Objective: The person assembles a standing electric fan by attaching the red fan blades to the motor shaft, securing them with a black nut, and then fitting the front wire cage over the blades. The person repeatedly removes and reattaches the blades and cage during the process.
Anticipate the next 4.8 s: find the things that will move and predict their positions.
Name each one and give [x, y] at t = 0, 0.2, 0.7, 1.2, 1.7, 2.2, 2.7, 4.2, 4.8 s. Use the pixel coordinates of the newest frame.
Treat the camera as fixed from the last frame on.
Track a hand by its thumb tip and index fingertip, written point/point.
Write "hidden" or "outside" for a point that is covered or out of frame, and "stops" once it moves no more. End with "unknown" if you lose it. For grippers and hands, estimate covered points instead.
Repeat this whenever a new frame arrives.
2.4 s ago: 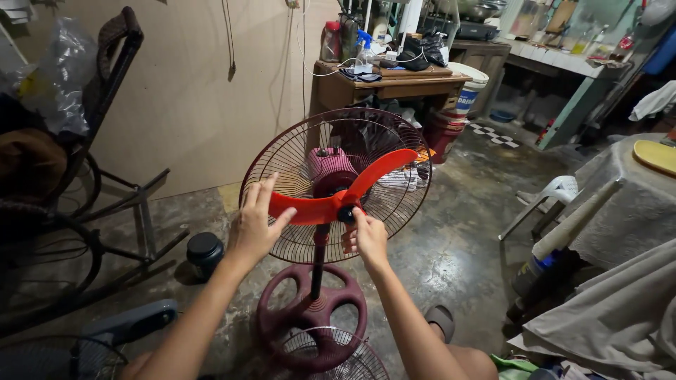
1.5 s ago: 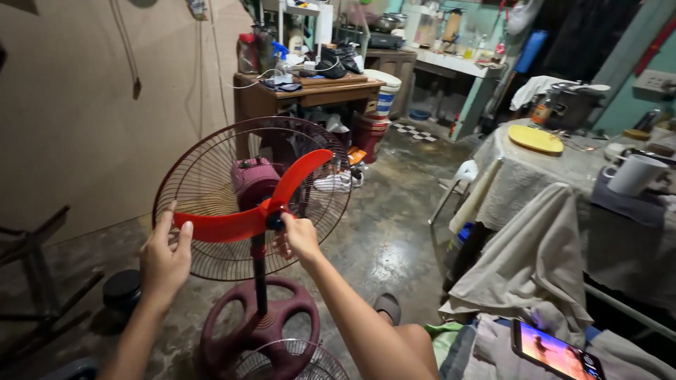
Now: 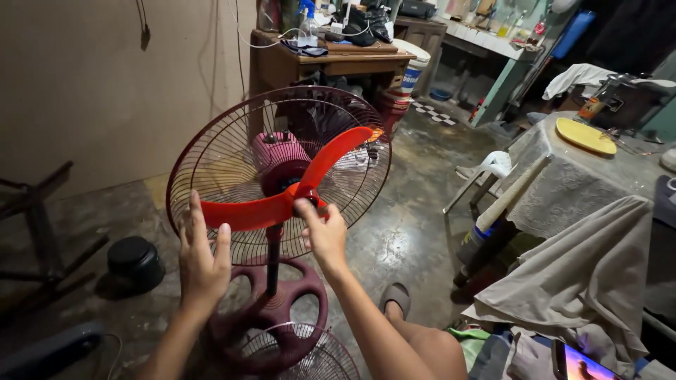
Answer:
left hand: [224, 228]/[191, 193] [229, 227]/[191, 191] [225, 232]/[186, 197] [232, 232]/[188, 196] [233, 230]/[188, 194] [233, 232]/[189, 198] [236, 230]/[189, 197] [238, 232]/[191, 197] [237, 235]/[187, 199]

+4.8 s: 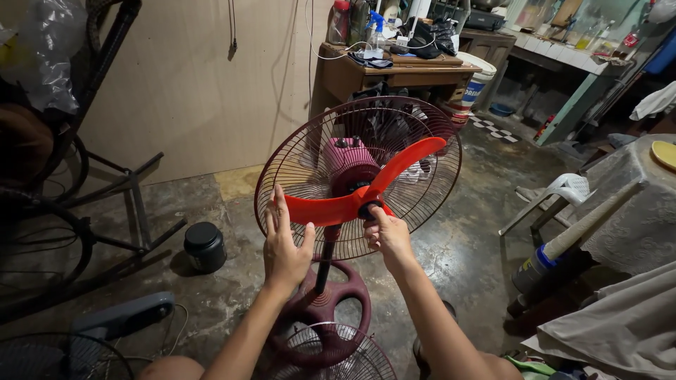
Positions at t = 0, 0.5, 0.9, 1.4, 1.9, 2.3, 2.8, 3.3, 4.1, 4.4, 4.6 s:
black blade nut: [370, 211] [367, 213] [369, 205] [401, 211] stops
front wire fan cage with red badge: [332, 357] [332, 357] [332, 357] outside outside outside [343, 315] [448, 257] [428, 216] [414, 238] [432, 251]
left hand: [311, 224]/[274, 186] [311, 225]/[272, 186] [308, 220]/[275, 180] [297, 333]/[299, 310] outside [233, 351]/[225, 355] [201, 271]/[206, 278] [243, 228]/[250, 223] [251, 243]/[283, 246] [238, 217]/[247, 252] [256, 190]/[256, 234]
right hand: [373, 205]/[371, 217] [366, 212]/[369, 232] [369, 207]/[367, 225] [374, 328]/[379, 342] [390, 378]/outside [389, 356]/[389, 347] [465, 280]/[457, 275] [496, 200]/[495, 212] [471, 254]/[460, 261] [442, 283]/[428, 285] [498, 243]/[479, 237]

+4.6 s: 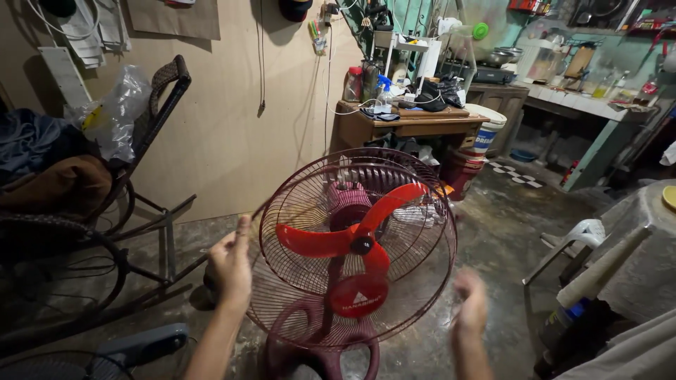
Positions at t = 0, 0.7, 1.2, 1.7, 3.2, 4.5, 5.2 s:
front wire fan cage with red badge: [354, 262] [372, 241] [364, 239] [362, 232] [363, 232] [356, 224] [354, 220]
left hand: [245, 221]/[244, 256] [257, 206]/[269, 221] [246, 215]/[263, 231] [250, 216]/[266, 232] [255, 224]/[263, 230] [252, 236]/[260, 238] [244, 234]/[258, 235]
right hand: [471, 273]/[455, 268] [491, 214]/[480, 219] [477, 220]/[464, 227] [469, 213]/[457, 218] [464, 205]/[456, 218] stops

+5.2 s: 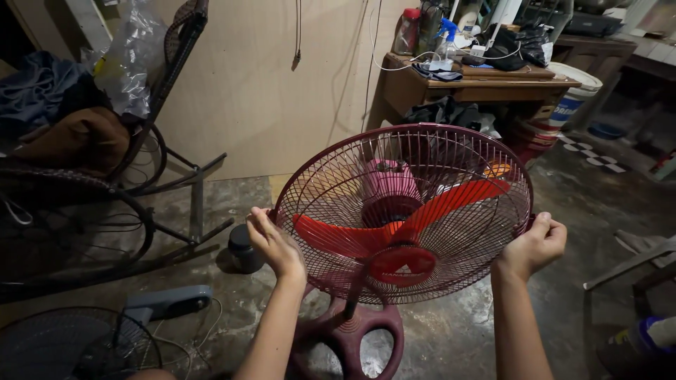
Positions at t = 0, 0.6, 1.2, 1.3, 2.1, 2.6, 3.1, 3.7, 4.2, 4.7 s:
front wire fan cage with red badge: [402, 222] [407, 218] [401, 223] [398, 219] [398, 220] [399, 219] [400, 226] [419, 223] [415, 220] [411, 226]
left hand: [254, 212]/[273, 214] [268, 207]/[276, 196] [263, 206]/[281, 199] [259, 205]/[279, 198] [273, 203]/[282, 210] [369, 174]/[318, 109] [238, 202]/[229, 189] [317, 288]/[324, 281] [323, 265]/[334, 263] [257, 229]/[267, 220]
right hand: [549, 212]/[538, 220] [553, 213]/[542, 220] [546, 204]/[541, 207] [543, 205]/[539, 206] [541, 205]/[526, 208] [454, 285]/[442, 268] [438, 286]/[432, 270] [447, 282]/[436, 265] [442, 272]/[430, 262] [449, 278]/[436, 265]

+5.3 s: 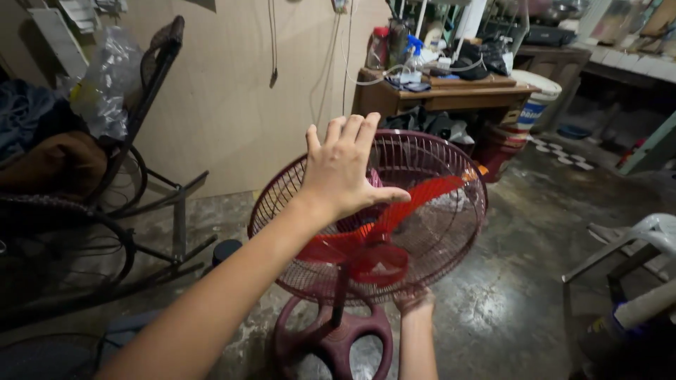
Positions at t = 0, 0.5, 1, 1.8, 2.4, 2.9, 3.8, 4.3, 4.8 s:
front wire fan cage with red badge: [372, 224] [363, 220] [346, 224] [344, 219] [351, 215] [365, 225] [363, 223] [368, 224] [376, 221]
left hand: [408, 203]/[375, 108] [398, 199]/[379, 117] [388, 202]/[381, 113] [241, 250]/[260, 247] [282, 257]/[234, 211] [288, 252]/[240, 210] [274, 235]/[259, 210] [253, 190]/[264, 200] [264, 182]/[273, 191]
right hand: [421, 277]/[410, 261] [420, 280]/[411, 269] [432, 275]/[414, 274] outside [523, 257]/[526, 246] [506, 218]/[478, 218] [483, 223]/[468, 222] [498, 179]/[488, 185] [499, 175]/[481, 174]

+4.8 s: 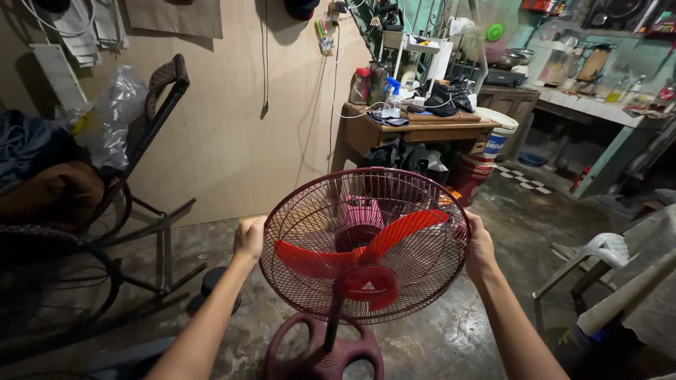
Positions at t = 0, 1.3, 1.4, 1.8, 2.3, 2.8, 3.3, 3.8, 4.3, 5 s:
front wire fan cage with red badge: [365, 251] [368, 254] [368, 251] [365, 249] [367, 250] [368, 259] [358, 257] [369, 256] outside outside
left hand: [263, 215]/[271, 223] [267, 300]/[292, 302] [268, 299]/[293, 298] [279, 297]/[302, 297] [292, 303]/[306, 302] [224, 271]/[238, 275] [298, 204]/[296, 180] [281, 200]/[283, 175] outside/[191, 371] outside
right hand: [470, 211]/[455, 210] [417, 311]/[397, 302] [418, 310]/[396, 297] [419, 299]/[397, 288] [418, 302]/[397, 292] [404, 313]/[387, 299] [393, 326]/[373, 324] [411, 312]/[392, 317] outside outside

